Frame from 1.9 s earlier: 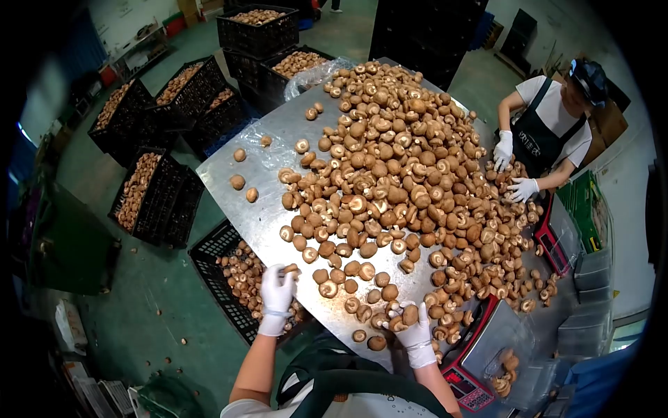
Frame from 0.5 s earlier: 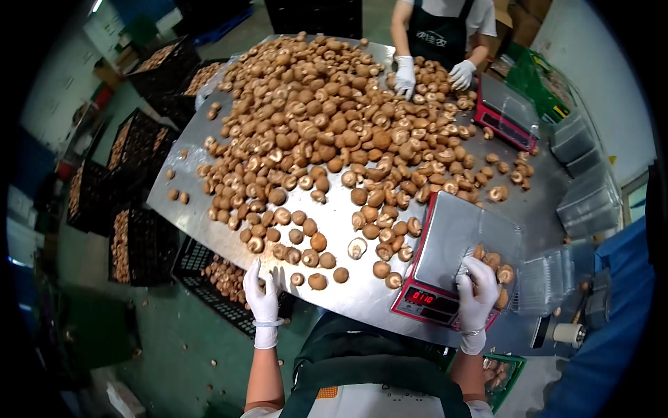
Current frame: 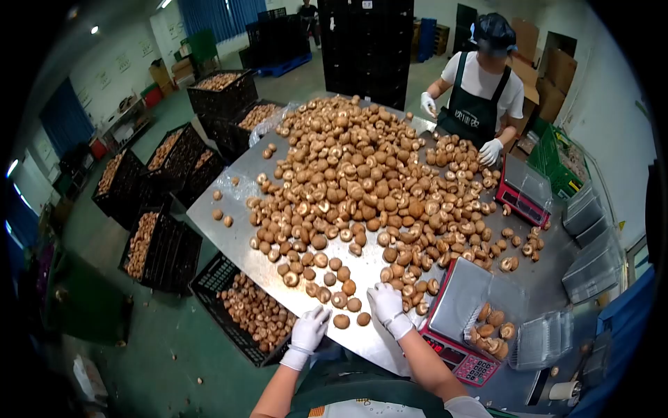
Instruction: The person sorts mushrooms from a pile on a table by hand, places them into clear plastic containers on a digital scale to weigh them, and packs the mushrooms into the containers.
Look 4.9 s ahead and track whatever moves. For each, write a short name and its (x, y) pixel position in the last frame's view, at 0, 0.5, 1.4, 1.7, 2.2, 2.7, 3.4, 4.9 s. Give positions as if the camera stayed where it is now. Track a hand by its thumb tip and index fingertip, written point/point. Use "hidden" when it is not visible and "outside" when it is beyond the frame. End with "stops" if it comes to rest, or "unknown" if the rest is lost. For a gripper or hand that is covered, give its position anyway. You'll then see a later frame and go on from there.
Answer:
crumpled clear plastic film: (238, 188) (238, 188) (238, 188) (238, 188) (238, 188) (229, 188) (171, 232) hidden
left hand: (326, 323)/(327, 311) (231, 282)/(226, 267) (312, 181)/(303, 173) (327, 187)/(323, 179) (355, 206)/(357, 191) (243, 197)/(247, 189) (148, 245)/(141, 251) (258, 180)/(258, 175)
right hand: (371, 298)/(371, 295) (306, 287)/(305, 277) (356, 162)/(367, 148) (354, 179)/(358, 168) (382, 214)/(380, 197) (380, 209)/(383, 194) (380, 208)/(383, 195) (288, 157)/(289, 142)

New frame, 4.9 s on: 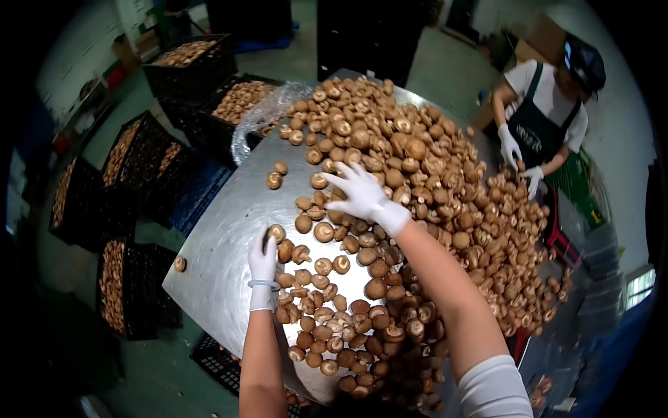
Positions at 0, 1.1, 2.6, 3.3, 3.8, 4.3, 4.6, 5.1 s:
left hand: (272, 240)/(268, 227) (405, 279)/(407, 271) (418, 401)/(429, 385) outside/(399, 410) outside/(415, 417) outside outside outside/(441, 412)
right hand: (329, 209)/(325, 176) (436, 300)/(428, 288) (462, 412)/(487, 393) outside outside (451, 413)/(468, 407) outside/(451, 413) (473, 411)/(479, 401)

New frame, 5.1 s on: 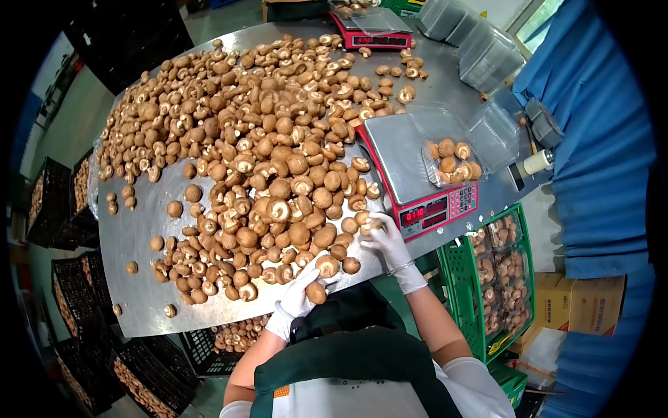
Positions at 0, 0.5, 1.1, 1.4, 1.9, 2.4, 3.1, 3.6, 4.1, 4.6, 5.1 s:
clear plastic clamshell container: (449, 155) (449, 155) (449, 155) (449, 155) (449, 155) (449, 155) (449, 155) (449, 153) (439, 162) (518, 220) (514, 235)
round brown mushroom: (316, 293) (313, 297) (311, 305) (301, 297) hidden hidden hidden hidden hidden hidden hidden
handful of brown mushrooms: hidden hidden (303, 297) (289, 291) (392, 206) (414, 167) (447, 174) (449, 159) hidden hidden hidden
left hand: (318, 271)/(328, 255) (312, 275)/(322, 262) (284, 279)/(303, 270) (268, 278)/(289, 265) (382, 193)/(384, 177) (429, 153)/(410, 140) (366, 205)/(356, 185) (435, 182)/(421, 166) (430, 186)/(425, 180) (489, 227)/(493, 217) (492, 224)/(490, 216)
right hand: (368, 231)/(368, 217) (329, 255)/(327, 222) (300, 244)/(291, 222) (326, 238)/(317, 221) (403, 222)/(407, 176) (472, 176)/(468, 143) (462, 180)/(456, 153) (465, 122)/(461, 112) (473, 174)/(468, 181) (538, 236)/(533, 234) (529, 224)/(533, 217)

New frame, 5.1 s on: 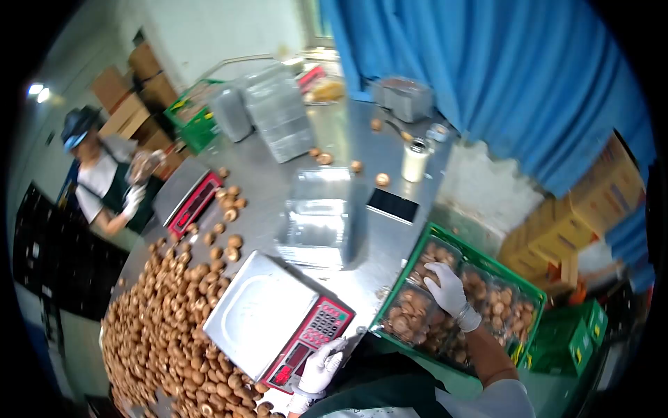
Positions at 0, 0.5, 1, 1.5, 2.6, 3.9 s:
clear plastic clamshell container: hidden (326, 220) (316, 226) (253, 323) stops
pair of brown mushrooms: hidden hidden hidden hidden (248, 403) (260, 336)
left hand: (342, 355)/(341, 341) (294, 391)/(287, 379) (284, 402)/(277, 390) outside outside outside
right hand: (425, 282)/(427, 268) (332, 245)/(337, 243) (319, 243)/(324, 246) (246, 376)/(235, 369) (228, 406)/(230, 402) (249, 399)/(238, 395)

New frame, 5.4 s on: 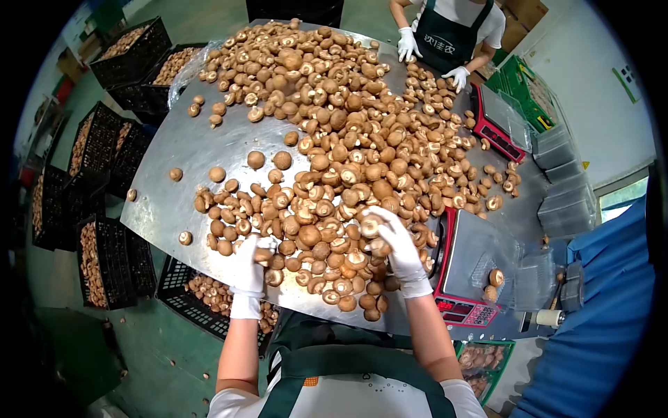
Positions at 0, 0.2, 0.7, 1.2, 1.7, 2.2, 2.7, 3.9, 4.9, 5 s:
handful of brown mushrooms: hidden (323, 236) (350, 257) (512, 285) (494, 281) stops
left hand: (258, 241)/(268, 237) (309, 246)/(307, 222) (334, 240)/(351, 243) (492, 263)/(496, 254) (429, 290)/(433, 278) (246, 287)/(249, 281) (210, 250)/(198, 240) (173, 273)/(163, 265) (202, 208)/(195, 196) (186, 209)/(187, 198)
right hand: (379, 227)/(370, 210) (346, 231)/(336, 218) (365, 257)/(368, 236) (507, 287)/(521, 272) (508, 275)/(513, 259) (377, 264)/(376, 247) (289, 233)/(281, 208) (227, 241)/(223, 225) (270, 151)/(276, 149) (268, 145)/(266, 145)

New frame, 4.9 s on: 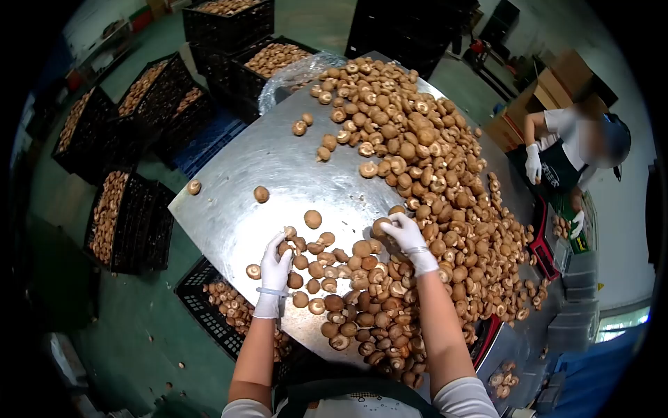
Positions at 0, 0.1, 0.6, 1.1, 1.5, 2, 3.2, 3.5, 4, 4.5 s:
handful of brown mushrooms: (384, 227) (392, 231) (349, 221) (332, 224) (364, 288) (451, 354) (507, 379) stops
round brown mushroom: hidden hidden (255, 281) (279, 287) (302, 292) (422, 328) hidden hidden hidden hidden
left hand: (289, 251)/(284, 234) (277, 250)/(280, 237) (241, 268)/(258, 264) (274, 279)/(281, 274) (275, 283)/(302, 266) (417, 325)/(425, 310) (327, 381)/(317, 369) (383, 357)/(382, 343) (387, 338)/(391, 320) (354, 325)/(352, 304)
right hand: (383, 225)/(386, 222) (394, 226)/(386, 221) (340, 226)/(337, 209) (329, 219)/(320, 216) (394, 267)/(353, 266) (483, 351)/(459, 335) (435, 397)/(439, 382) (431, 370)/(437, 354) (455, 317)/(469, 302) (452, 298)/(466, 282)

